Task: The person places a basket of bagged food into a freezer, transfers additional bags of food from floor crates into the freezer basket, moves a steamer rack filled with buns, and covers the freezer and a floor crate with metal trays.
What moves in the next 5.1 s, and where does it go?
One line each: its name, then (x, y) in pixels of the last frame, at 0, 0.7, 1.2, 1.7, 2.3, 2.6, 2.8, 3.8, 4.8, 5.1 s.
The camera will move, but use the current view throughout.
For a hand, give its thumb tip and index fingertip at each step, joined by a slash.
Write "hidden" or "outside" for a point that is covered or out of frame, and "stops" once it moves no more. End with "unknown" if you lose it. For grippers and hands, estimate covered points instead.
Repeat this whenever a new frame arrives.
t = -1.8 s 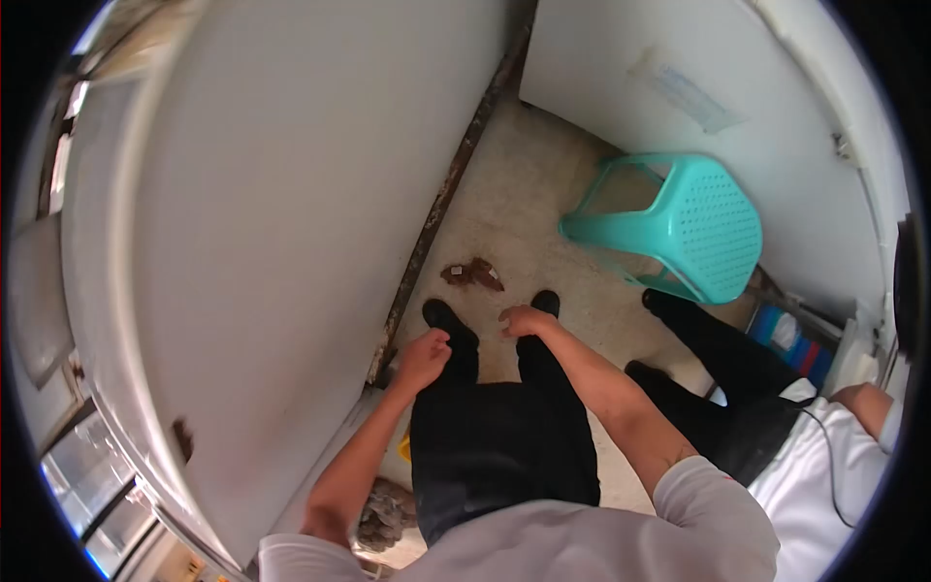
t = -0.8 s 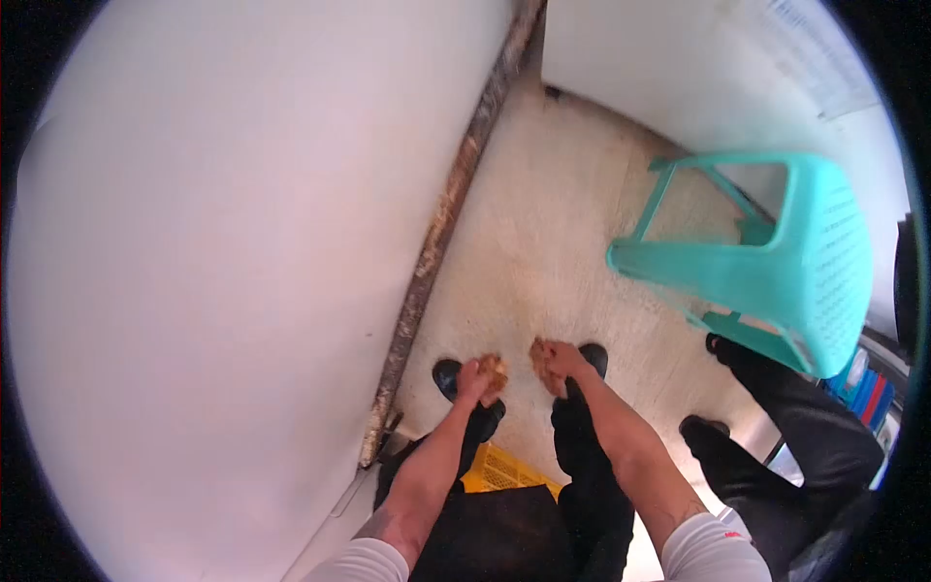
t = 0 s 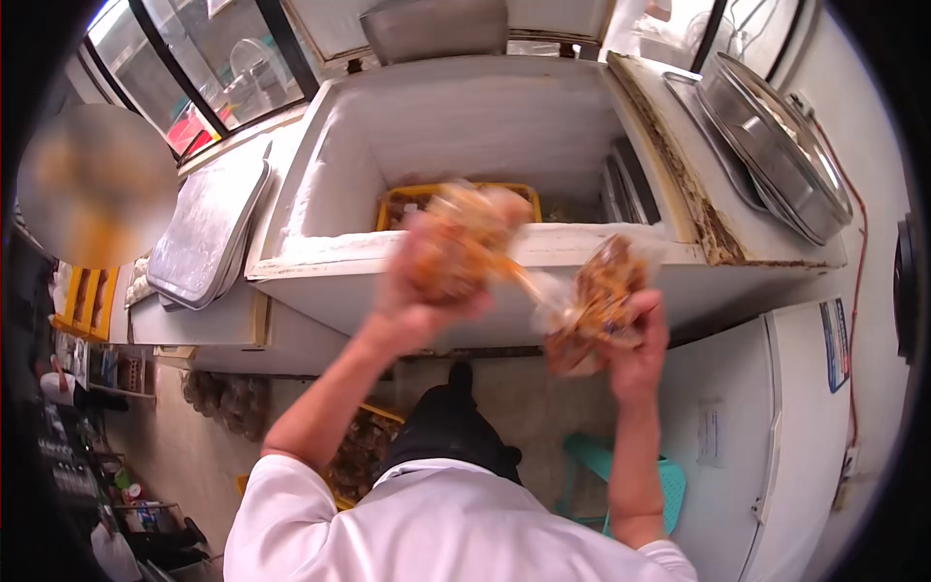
small knotted bag of brown food: (458, 244) (365, 126) (409, 218) hidden hidden hidden hidden hidden hidden hidden
small knotted bag of brown food: (599, 306) (492, 150) (440, 251) (445, 264) hidden hidden hidden hidden hidden hidden
left hand: (481, 300)/(456, 224) (350, 130)/(368, 97) (394, 225)/(420, 211) (350, 167)/(357, 140) (272, 441)/(265, 438) (343, 494)/(336, 493) (366, 505)/(360, 504) (348, 513)/(343, 516) (337, 494)/(339, 498) (340, 498)/(341, 501)
right hand: (600, 329)/(626, 314) (503, 126)/(478, 109) (445, 260)/(424, 249) (452, 267)/(436, 261) (387, 172)/(375, 167) (300, 172)/(287, 165) (252, 307)/(234, 313) (360, 416)/(361, 405) stops

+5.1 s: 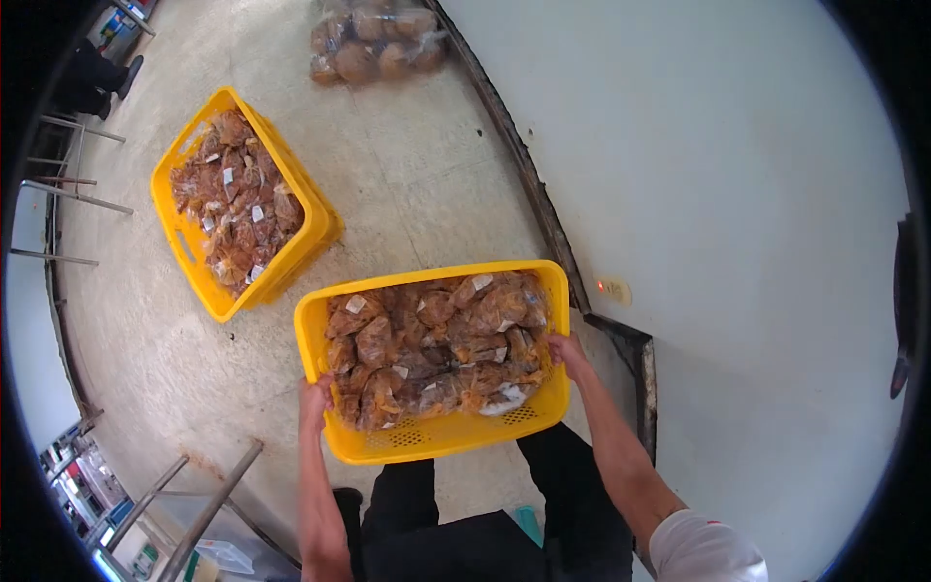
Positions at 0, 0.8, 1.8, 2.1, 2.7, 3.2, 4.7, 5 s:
yellow plastic basket of bagged food: (433, 359) (458, 346) (836, 476) (835, 394) (839, 386) (822, 379) (832, 319) (784, 295)
left hand: (330, 372)/(328, 380) (312, 360)/(306, 364) unknown
right hand: (548, 334)/(554, 339) (565, 350)/(568, 360) (824, 479)/(816, 490) (844, 416)/(838, 432) (854, 390)/(851, 400) (854, 403)/(852, 404) (822, 400)/(824, 393) (792, 373)/(795, 371)

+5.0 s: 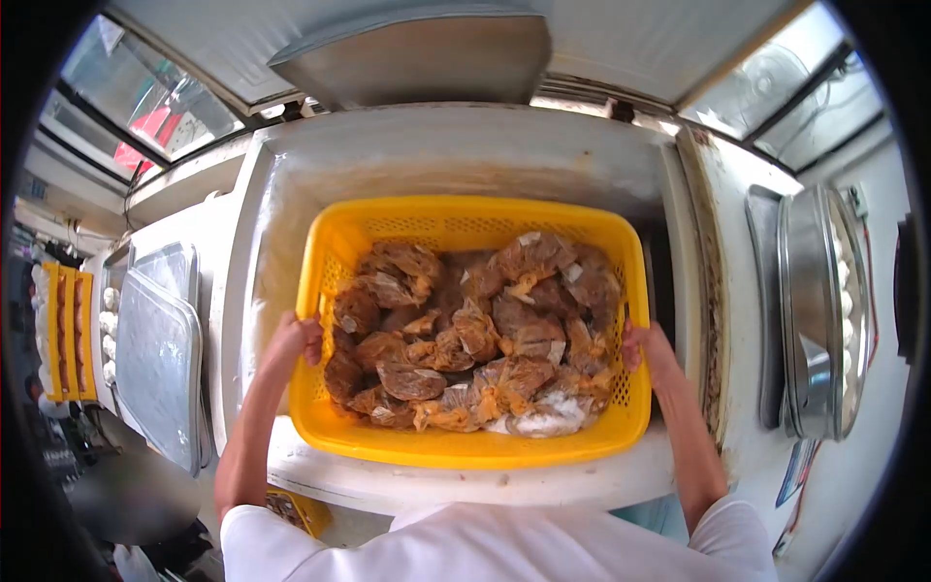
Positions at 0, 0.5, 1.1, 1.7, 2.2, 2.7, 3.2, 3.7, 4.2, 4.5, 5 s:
yellow plastic basket of bagged food: (470, 332) (447, 353) (445, 355) (446, 354) (433, 341) (443, 334) (430, 322) (441, 326) (460, 333) (480, 337) (493, 339)
left hand: (319, 323)/(316, 318) (343, 334)/(342, 339) (337, 334)/(342, 336) (349, 315)/(343, 328) (342, 323)/(346, 321) (346, 328)/(343, 325) (319, 312)/(315, 311) (326, 312)/(320, 309) (325, 314)/(318, 303) (323, 314)/(317, 301) (456, 421)/(453, 406)
right hand: (628, 334)/(634, 326) (604, 349)/(608, 344) (612, 345)/(626, 350) (603, 343)/(604, 347) (601, 329)/(602, 336) (604, 340)/(611, 346) (609, 340)/(617, 340) (606, 337)/(619, 336) (611, 334)/(615, 342) (610, 333)/(605, 335) (611, 330)/(607, 324)

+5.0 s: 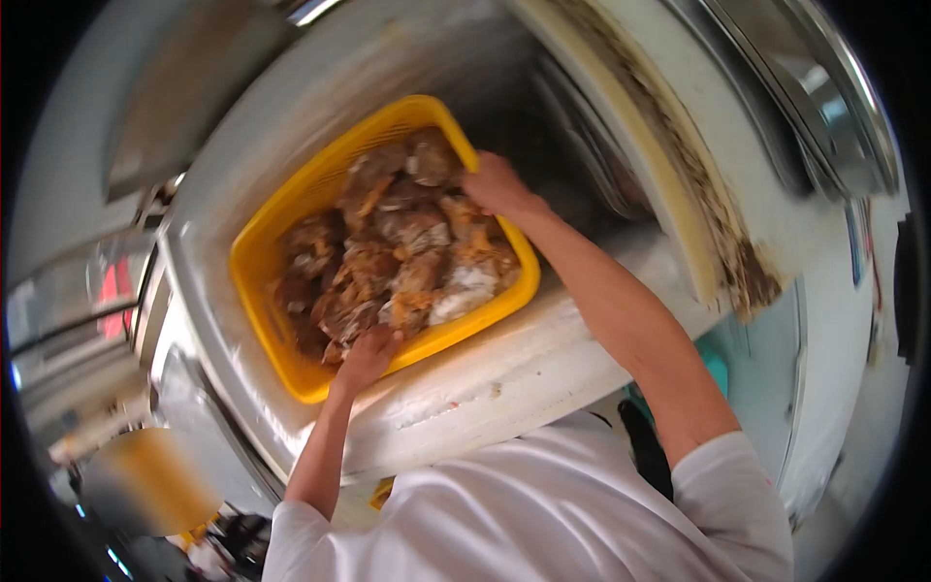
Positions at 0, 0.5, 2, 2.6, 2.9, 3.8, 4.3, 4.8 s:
orange-tinted bag of brown food: hidden hidden (326, 314) (303, 359) (271, 375) stops
bag of brown food with orange knot: (415, 288) (415, 288) (415, 288) (415, 288) (402, 316) (322, 299) (334, 281) (344, 266)
left hand: (396, 336)/(390, 324) (389, 263)/(349, 224) (369, 297)/(361, 271) (301, 341)/(304, 326) (389, 346)/(397, 281) (294, 298)/(285, 291) (270, 267)/(250, 260) (387, 289)/(384, 265)
right hand: (467, 177)/(469, 171) (416, 273)/(409, 218) (404, 280)/(404, 248) (368, 322)/(360, 309) (415, 337)/(408, 298) (354, 305)/(346, 282) (263, 272)/(258, 241) (426, 297)/(425, 283)

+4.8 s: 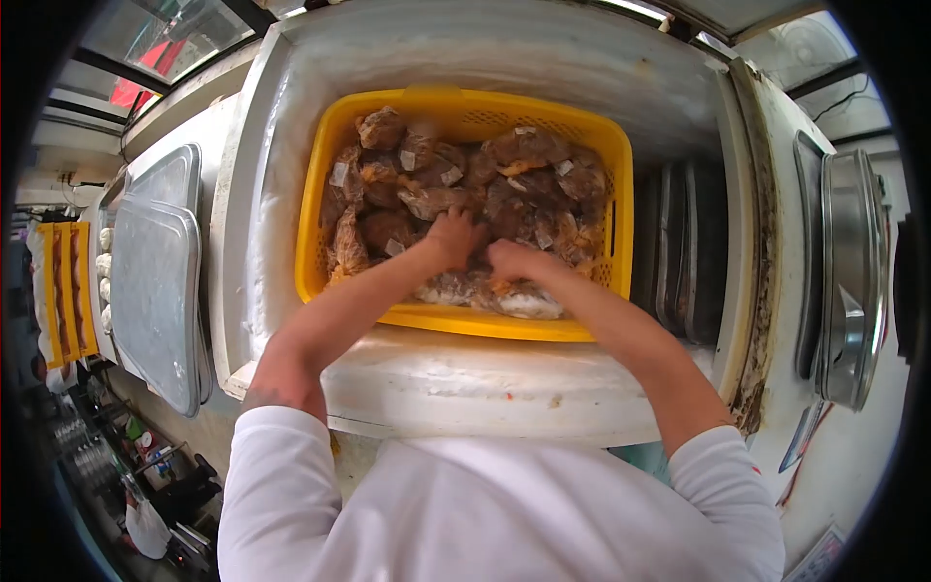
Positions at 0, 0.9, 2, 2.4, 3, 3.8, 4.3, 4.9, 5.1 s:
frosty white bag of food: (527, 304) (527, 304) (485, 265) (512, 269) hidden hidden hidden hidden hidden
orange-tinted bag of brown food: (349, 244) (336, 230) (342, 223) (339, 235) (339, 235) (329, 225) (334, 209) stops
left hand: (462, 250)/(474, 227) (364, 252)/(335, 211) (365, 231)/(344, 183) (368, 160)/(350, 112) (458, 248)/(456, 216) (322, 195)/(302, 171) (332, 289)/(341, 278) (466, 307)/(476, 290) (462, 308)/(477, 288)
right hand: (491, 280)/(493, 268) (472, 290)/(464, 259) (465, 256)/(455, 234) (402, 174)/(399, 149) (510, 289)/(490, 260) (380, 278)/(385, 244) (458, 294)/(439, 251) (498, 291)/(492, 281) (497, 296)/(492, 284)

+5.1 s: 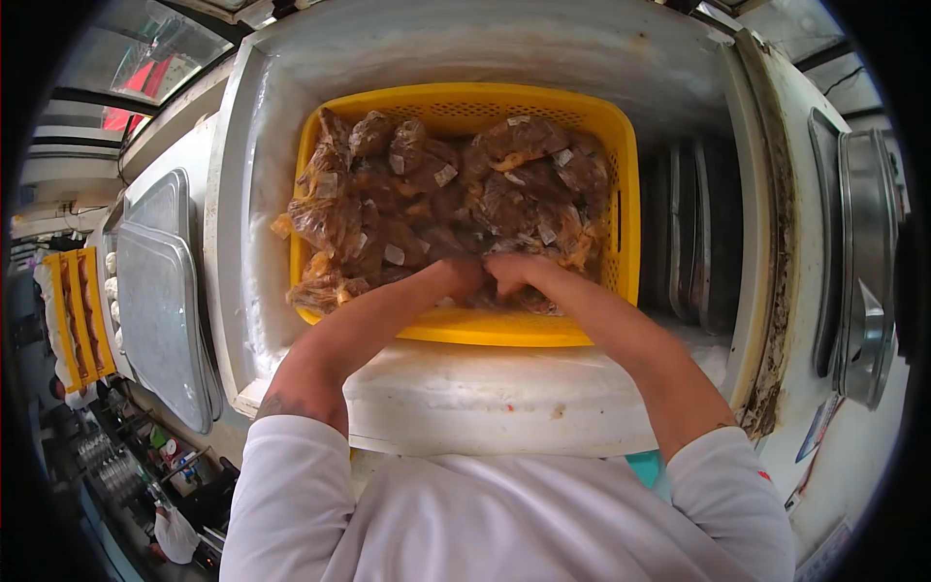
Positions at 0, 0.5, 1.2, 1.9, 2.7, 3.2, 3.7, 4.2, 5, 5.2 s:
left hand: (466, 309)/(481, 287) (462, 312)/(480, 283) (461, 311)/(467, 293) (407, 247)/(406, 241) (532, 267)/(518, 244) (515, 280)/(519, 266) (517, 280)/(529, 272) (429, 237)/(413, 186) (554, 252)/(540, 255) (553, 246)/(539, 252)
right hand: (502, 294)/(497, 282) (494, 305)/(494, 277) (509, 310)/(486, 281) (484, 264)/(482, 227) (561, 307)/(555, 268) (543, 309)/(561, 258) (528, 295)/(552, 259) (415, 214)/(433, 197) (561, 252)/(559, 262) (559, 257)/(560, 263)

